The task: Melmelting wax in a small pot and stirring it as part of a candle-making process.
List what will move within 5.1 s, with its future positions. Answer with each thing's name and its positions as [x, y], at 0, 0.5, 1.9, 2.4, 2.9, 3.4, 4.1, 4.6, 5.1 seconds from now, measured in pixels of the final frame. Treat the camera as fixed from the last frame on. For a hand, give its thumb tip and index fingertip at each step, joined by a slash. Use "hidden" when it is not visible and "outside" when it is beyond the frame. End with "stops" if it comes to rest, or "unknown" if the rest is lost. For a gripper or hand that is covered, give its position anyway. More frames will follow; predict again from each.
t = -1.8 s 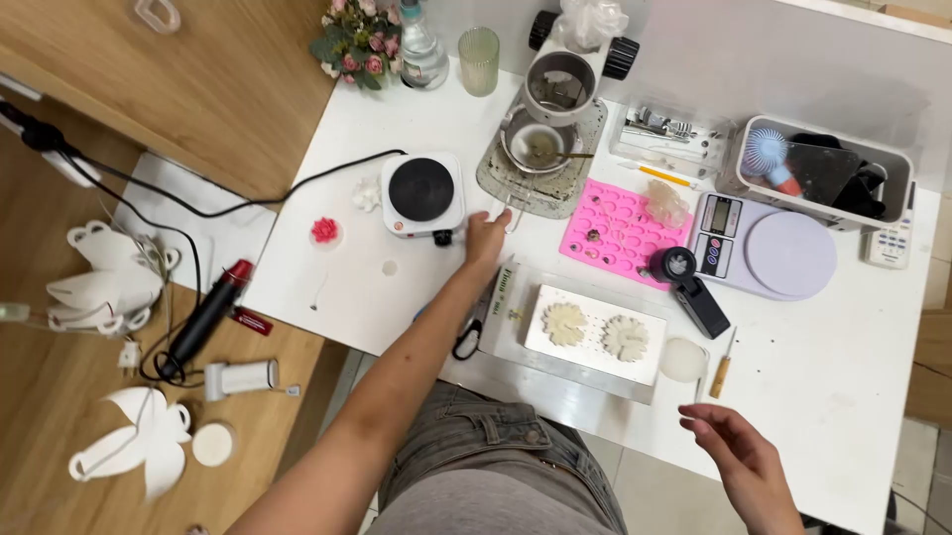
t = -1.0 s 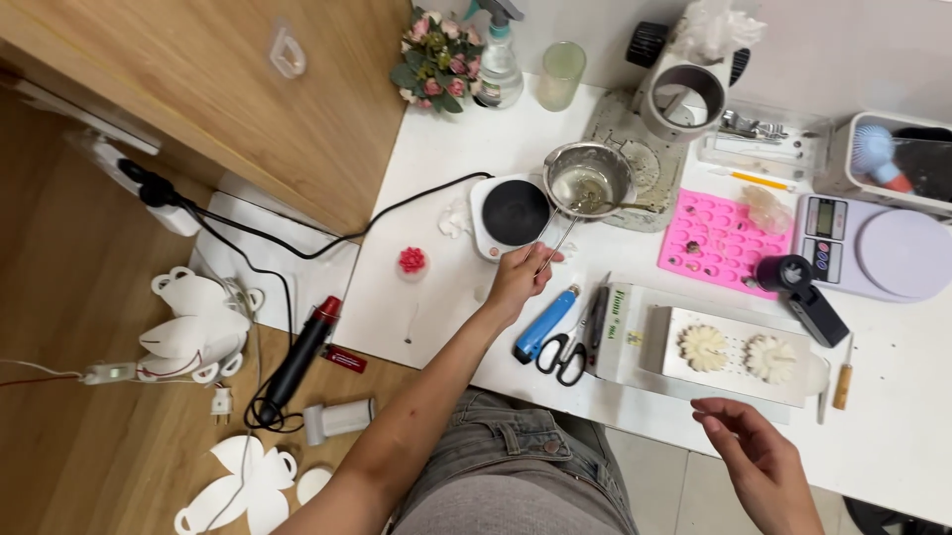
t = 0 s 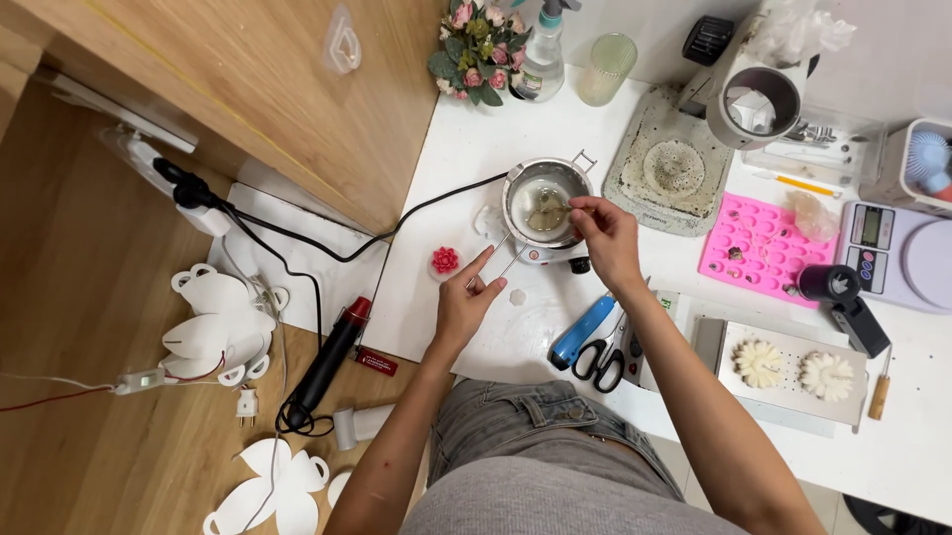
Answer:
small steel melting pot: [546, 202] [567, 192] stops
long gold spoon: [565, 210] [581, 213] [886, 414] [862, 455] [850, 419] [856, 419] [875, 420] [883, 425] [730, 316]
left hand: [504, 284]/[490, 248] [510, 290]/[478, 244] [560, 281]/[559, 240] [826, 368]/[848, 346] [641, 376]/[644, 357] [631, 358]/[636, 338] [609, 358]/[613, 337] stops
right hand: [575, 212]/[569, 205] [609, 216]/[602, 209] outside [924, 515]/[920, 495] [913, 468]/[902, 450] [918, 467]/[907, 450] [935, 466]/[924, 450] [946, 474]/[932, 458] [775, 361]/[764, 341]

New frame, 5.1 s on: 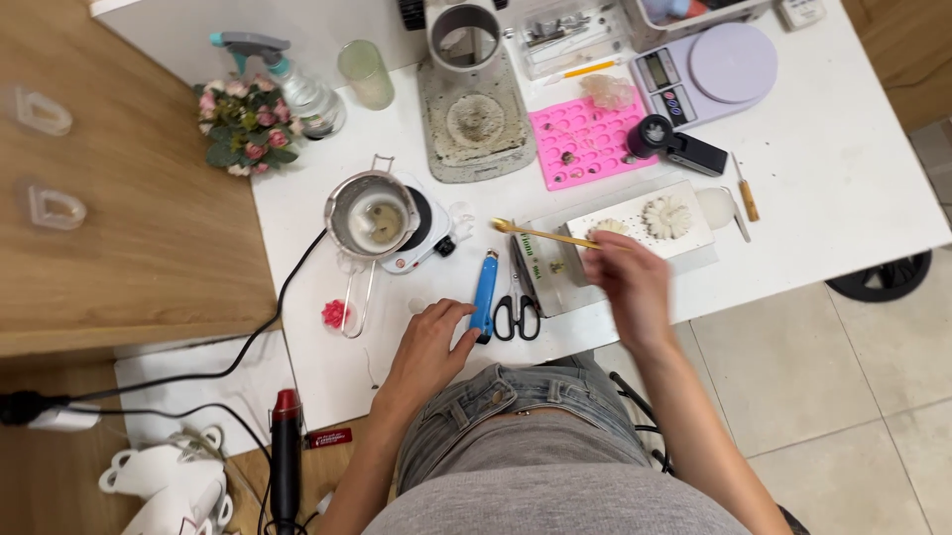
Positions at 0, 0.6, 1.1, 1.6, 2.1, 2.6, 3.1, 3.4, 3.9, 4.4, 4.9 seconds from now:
long gold spoon: [549, 235] [432, 222] [411, 213] stops
wooden-handled awl: [745, 192] [745, 192] [745, 192] [755, 183] [758, 226] [742, 220] [742, 214] [743, 211] [765, 210] [740, 219] [747, 220]
left hand: [476, 330]/[472, 311] [459, 340]/[452, 321] [511, 315]/[505, 293] [679, 250]/[651, 196] [678, 242]/[639, 201] stops
right hand: [609, 248]/[596, 236] [452, 229]/[451, 203] [784, 229]/[780, 227] [744, 196]/[758, 200] [737, 231]/[732, 230] [721, 224]/[715, 223] [721, 219]/[717, 219] [723, 215]/[720, 217] [744, 215]/[740, 214] [718, 225]/[715, 219] [727, 226]/[724, 221]

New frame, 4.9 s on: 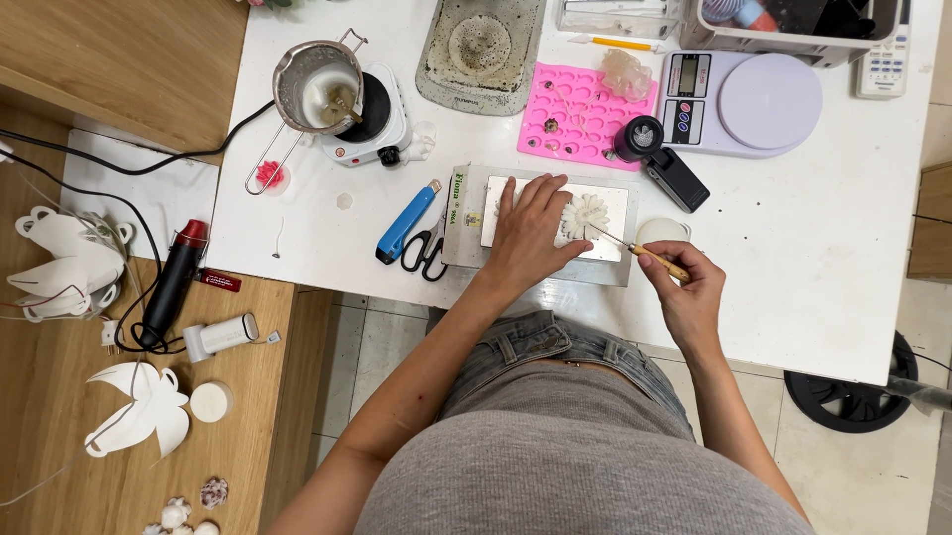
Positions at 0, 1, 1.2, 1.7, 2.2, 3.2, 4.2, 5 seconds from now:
wooden-handled awl: [637, 250] [628, 250] [628, 248] [634, 247] [593, 233] [443, 230] [305, 211] [260, 208]
left hand: [588, 248]/[566, 197] [588, 250]/[565, 201] [589, 251]/[565, 202] [587, 250]/[562, 194] [542, 225]/[543, 211] [273, 110]/[264, 115] [252, 182]/[264, 167] [198, 164]/[205, 160]
right hand: [642, 257]/[645, 250] [633, 255]/[634, 249] [632, 253]/[633, 247] [640, 253]/[641, 247] [617, 236]/[602, 230] [496, 236]/[480, 248] [385, 203]/[357, 229] [342, 200]/[320, 232]

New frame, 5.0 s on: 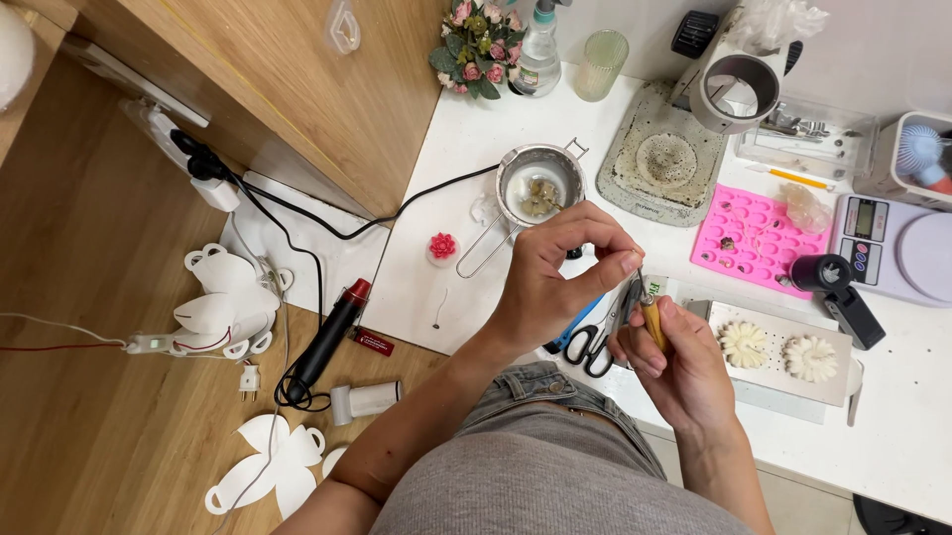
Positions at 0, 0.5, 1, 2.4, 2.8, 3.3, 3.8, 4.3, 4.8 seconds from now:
long gold spoon: [552, 207] [552, 207] [552, 207] [552, 207] [552, 207] [552, 207] [552, 207] [578, 169] [548, 168]
wooden-handled awl: [649, 305] [691, 302] [726, 299] [528, 260] stops
left hand: [633, 261]/[634, 256] [552, 189]/[557, 183] [543, 191]/[533, 193] [505, 264]/[499, 230] [507, 263]/[502, 233] [509, 264]/[502, 234] [509, 265]/[502, 233] [519, 267]/[501, 236] [531, 245]/[532, 249]
right hand: [675, 297]/[638, 322] [713, 304]/[677, 319] [741, 306]/[704, 319] [602, 210]/[601, 213] [586, 217]/[592, 224] [582, 217]/[596, 223] [584, 205]/[586, 212] [615, 162]/[638, 153] [568, 158]/[565, 155]

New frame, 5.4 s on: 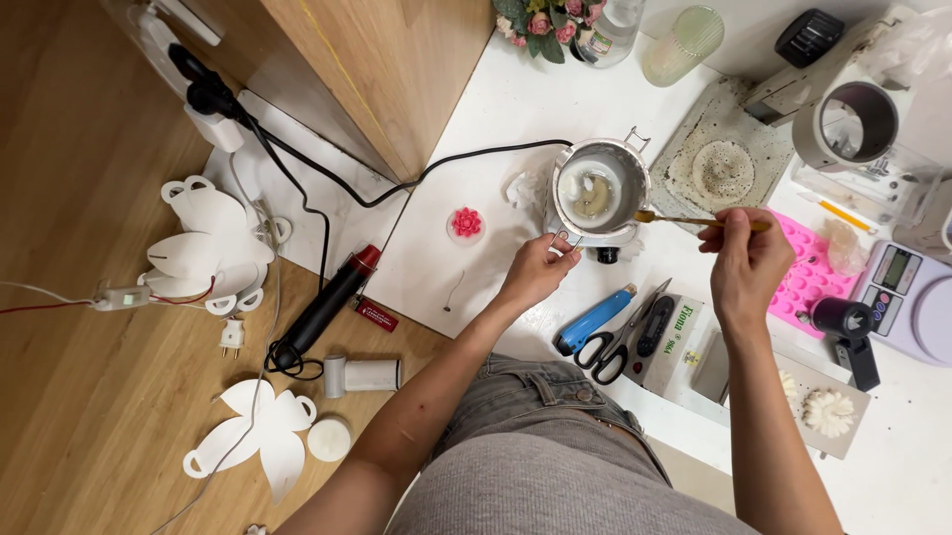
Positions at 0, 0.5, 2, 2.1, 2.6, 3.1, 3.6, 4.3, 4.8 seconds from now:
small steel melting pot: [599, 187] [597, 186] [610, 195] [609, 194] [608, 194] [610, 197] stops
long gold spoon: [696, 221] [692, 223] [651, 217] [648, 205] [646, 198] [634, 217] [650, 193] [638, 166] [652, 189]
right hand: [735, 210]/[719, 215] [730, 211]/[716, 219] [665, 223]/[667, 223] [662, 215]/[662, 213] [672, 206]/[666, 204] [659, 218]/[653, 216] [679, 184]/[678, 183] [671, 150]/[664, 147] [682, 174]/[679, 174]

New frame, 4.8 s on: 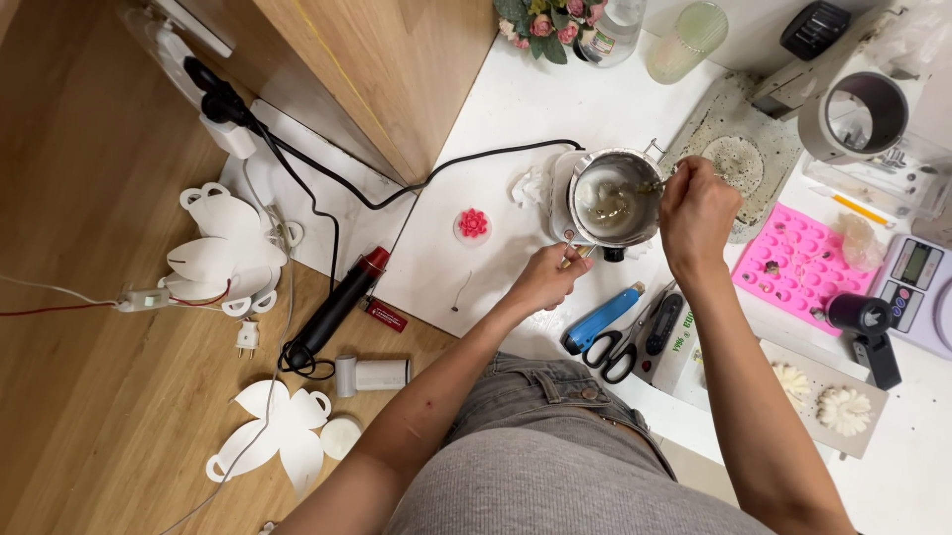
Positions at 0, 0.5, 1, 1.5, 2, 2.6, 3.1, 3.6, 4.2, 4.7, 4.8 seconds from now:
small steel melting pot: [617, 198] [613, 197] [623, 204] [629, 212] stops
long gold spoon: [654, 184] [631, 174] [658, 184] [635, 183] [630, 202] [644, 211] [646, 200] [658, 191] [665, 214] [632, 226] [640, 218]
left hand: [591, 260]/[581, 270] [589, 258]/[578, 271] [583, 261]/[569, 232] [584, 256]/[570, 225] stops
right hand: [684, 168]/[682, 168] [652, 144]/[649, 146] [693, 189]/[684, 185] [658, 150]/[645, 160] [646, 177]/[637, 188] [667, 196]/[656, 205] [672, 173]/[660, 180] [691, 179]/[678, 182] [697, 197]/[684, 201] [649, 234]/[640, 228] [656, 228]/[646, 219]

